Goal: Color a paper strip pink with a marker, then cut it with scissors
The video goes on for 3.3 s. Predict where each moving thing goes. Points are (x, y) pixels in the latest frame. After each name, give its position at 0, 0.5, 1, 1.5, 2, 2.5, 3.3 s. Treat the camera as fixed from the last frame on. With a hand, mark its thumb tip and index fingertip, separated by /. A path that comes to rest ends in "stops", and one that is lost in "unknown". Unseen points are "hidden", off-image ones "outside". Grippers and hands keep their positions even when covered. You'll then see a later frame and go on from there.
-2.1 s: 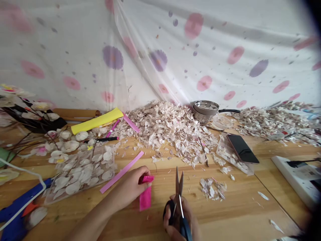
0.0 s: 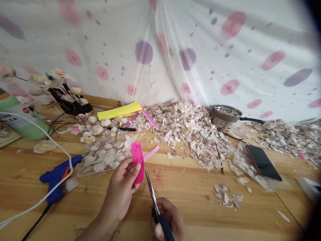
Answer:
blue-handled scissors: (156, 209) (151, 212) (150, 212) (150, 212) (150, 212) (151, 211) (153, 210)
right hand: (157, 230)/(149, 211) (154, 231)/(142, 211) (148, 236)/(141, 216) (148, 233)/(142, 208) (146, 233)/(141, 214) (147, 232)/(141, 216) (149, 230)/(143, 213)

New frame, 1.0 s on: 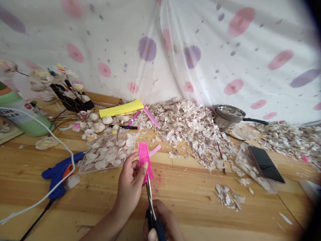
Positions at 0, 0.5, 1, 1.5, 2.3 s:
left hand: (149, 161)/(142, 154) (148, 162)/(142, 155) (147, 161)/(142, 155) (148, 161)/(142, 155) (147, 168)/(143, 155)
right hand: (151, 235)/(143, 215) (150, 232)/(144, 207) (149, 232)/(143, 213) (149, 231)/(143, 214) (151, 229)/(145, 211)

